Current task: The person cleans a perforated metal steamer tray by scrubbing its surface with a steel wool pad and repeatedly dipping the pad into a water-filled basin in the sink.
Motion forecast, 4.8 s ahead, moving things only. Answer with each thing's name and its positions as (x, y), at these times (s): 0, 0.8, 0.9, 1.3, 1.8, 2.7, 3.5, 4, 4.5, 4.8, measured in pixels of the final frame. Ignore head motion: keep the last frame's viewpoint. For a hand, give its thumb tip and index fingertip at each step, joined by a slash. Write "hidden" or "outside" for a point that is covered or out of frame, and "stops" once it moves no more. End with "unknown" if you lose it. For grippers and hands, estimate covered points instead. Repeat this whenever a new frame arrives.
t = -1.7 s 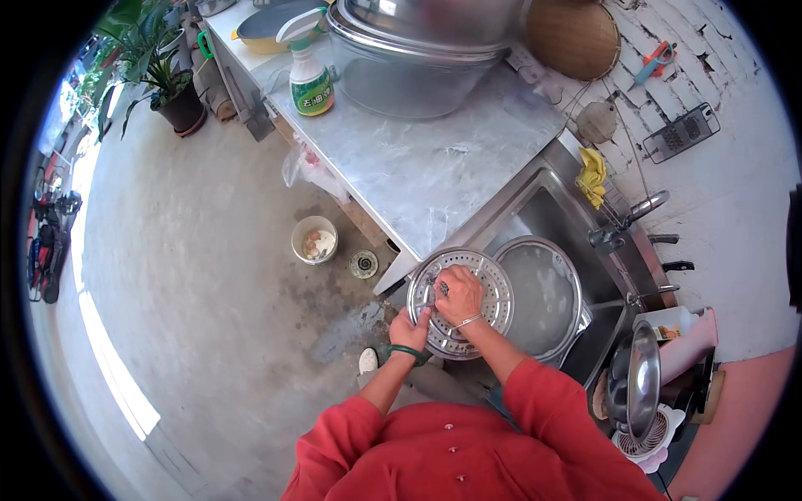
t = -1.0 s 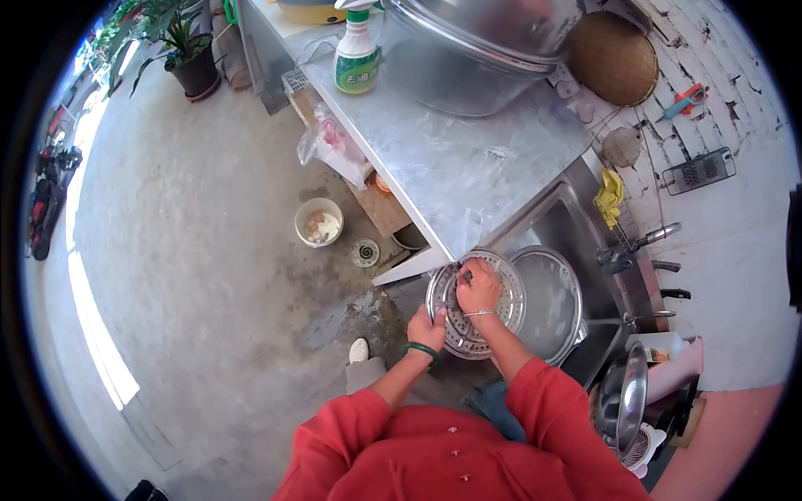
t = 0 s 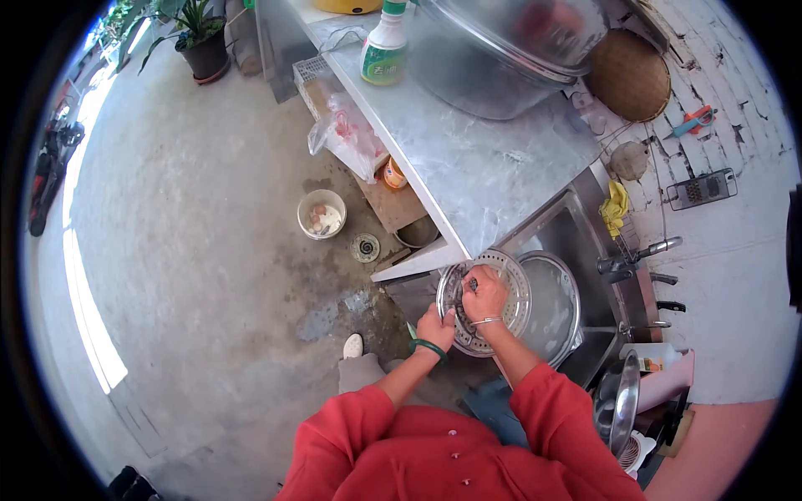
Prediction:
perforated metal steamer tray: (484, 303) (486, 301) (488, 299) (489, 298) (496, 297) (499, 294) stops
steel wool pad: (474, 284) (479, 279) (485, 268) (469, 299) (505, 265) (476, 301) (479, 282) (479, 281) (503, 256) (550, 324)
left hand: (451, 311)/(444, 310) (456, 312)/(447, 311) (457, 311)/(447, 310) (458, 308)/(448, 309) (468, 305)/(456, 310) (472, 320)/(460, 323) (473, 323)/(463, 327) (474, 324)/(463, 327) (478, 322)/(465, 326) (480, 321)/(470, 326)
right hand: (471, 283)/(473, 281) (470, 282)/(472, 281) (479, 269)/(481, 266) (463, 296)/(464, 295) (489, 265)/(494, 262) (472, 298)/(474, 297) (470, 281)/(475, 280) (467, 283)/(472, 282) (496, 253)/(501, 252) (552, 310)/(553, 310)

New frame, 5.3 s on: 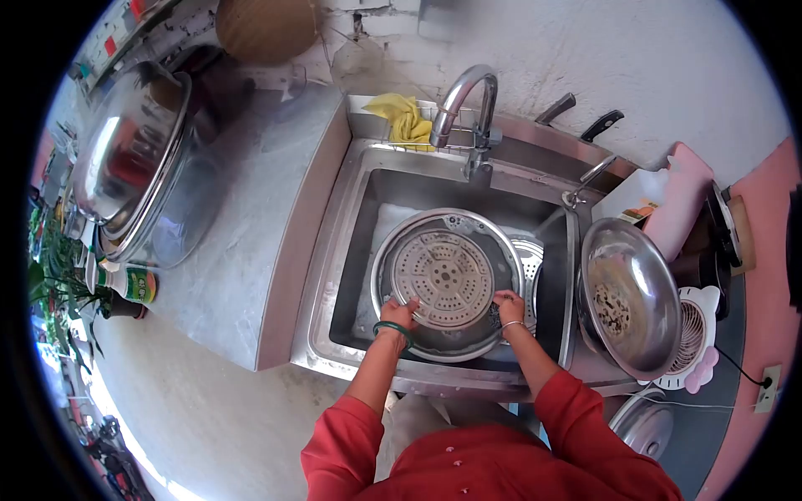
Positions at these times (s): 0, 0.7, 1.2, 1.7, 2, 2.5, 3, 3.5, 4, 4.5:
perforated metal steamer tray: (444, 277) (439, 286) (431, 285) (413, 272) (402, 269) (403, 279) (400, 306) (349, 341) stops
steel wool pad: (496, 309) (494, 308) (496, 308) (491, 307) (466, 316) (475, 282) (469, 261) (465, 286) (431, 283) (335, 341)
left hand: (416, 299)/(412, 298) (416, 304)/(412, 304) (402, 287)/(401, 285) (365, 289)/(365, 276) (351, 289)/(360, 276) (365, 291)/(379, 282) (353, 331)/(370, 315) (314, 373)/(326, 358) (329, 380)/(326, 381) (329, 356)/(314, 362)
right hand: (491, 296)/(493, 293) (483, 305)/(486, 303) (485, 303)/(488, 301) (481, 304)/(484, 302) (457, 333)/(457, 313) (467, 285)/(469, 265) (461, 263)/(462, 252) (462, 272)/(462, 273) (427, 269)/(427, 267) (328, 346)/(330, 333)

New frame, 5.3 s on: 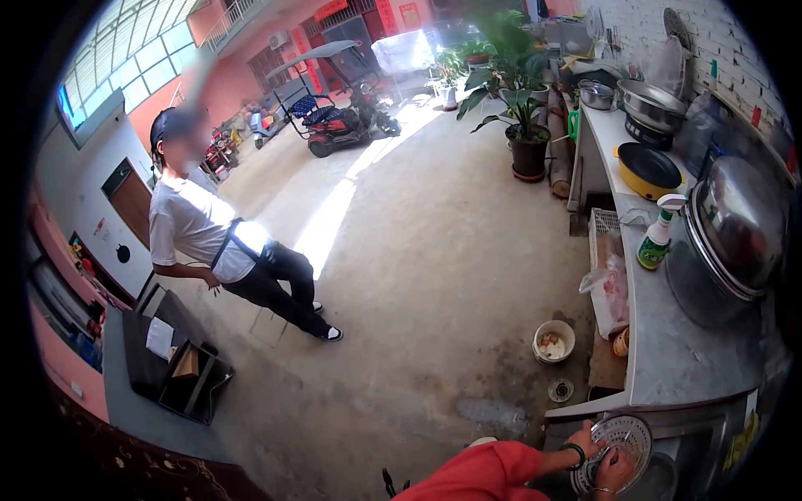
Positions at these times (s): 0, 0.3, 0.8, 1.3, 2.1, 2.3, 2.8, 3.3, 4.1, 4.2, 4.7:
steel wool pad: (613, 457) (632, 441) (615, 459) (615, 459) (638, 439) (605, 467) hidden hidden hidden hidden hidden
left hand: (608, 438)/(591, 426) (608, 441)/(597, 432) (607, 443)/(597, 436) (605, 443)/(599, 437) (605, 446)/(597, 437) (604, 446)/(594, 441) (605, 437)/(600, 428) (604, 441)/(604, 432) stops
right hand: (614, 451)/(616, 457) (635, 435)/(634, 440) (622, 446)/(621, 452) (621, 448)/(620, 455) (645, 429)/(642, 436) (614, 454)/(613, 458) (610, 445)/(617, 444) (640, 429)/(641, 436) (632, 431)/(636, 433) (632, 431)/(636, 433) (600, 456)/(606, 457)

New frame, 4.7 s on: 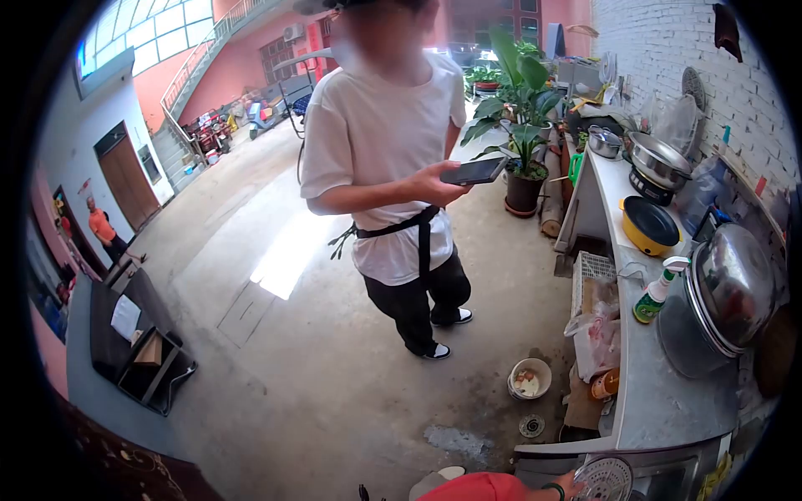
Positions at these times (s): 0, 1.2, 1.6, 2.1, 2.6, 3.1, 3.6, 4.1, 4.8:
perforated metal steamer tray: (600, 485) (595, 467) (596, 468) (593, 492) stops
steel wool pad: hidden hidden hidden (596, 482) (633, 473) outside outside (636, 484) (631, 467)
left hand: (582, 480)/(584, 472) (579, 476)/(576, 469) (583, 475)/(578, 470) (573, 482)/(563, 481) (572, 485)/(560, 491) (571, 484)/(561, 488) (574, 485)/(564, 489) (574, 485)/(563, 490) (567, 484)/(552, 485)
right hand: (580, 494)/(585, 494) (610, 456)/(613, 456) (614, 456)/(617, 456) (601, 474)/(602, 476) (634, 469)/(633, 473) outside outside (640, 482)/(639, 479) (632, 466)/(634, 465)

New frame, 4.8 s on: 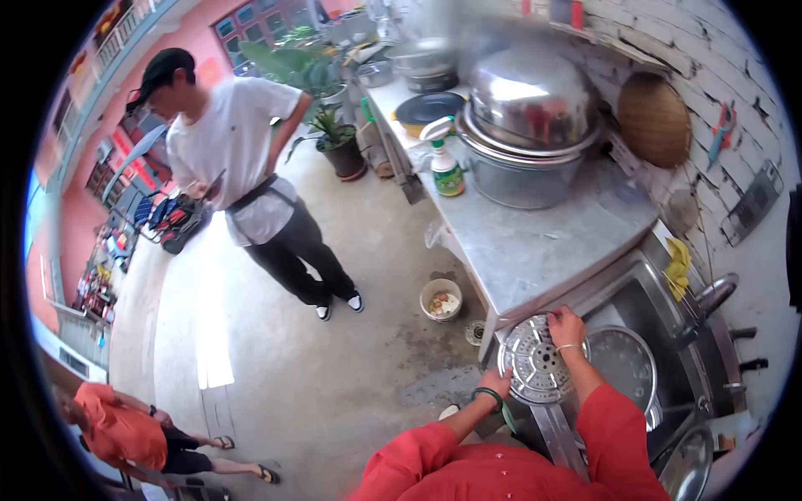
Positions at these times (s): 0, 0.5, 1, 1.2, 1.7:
steel wool pad: (554, 317) (562, 315) (586, 379) (593, 400) (573, 408)
left hand: (509, 367)/(501, 375) (518, 355)/(515, 358) unknown

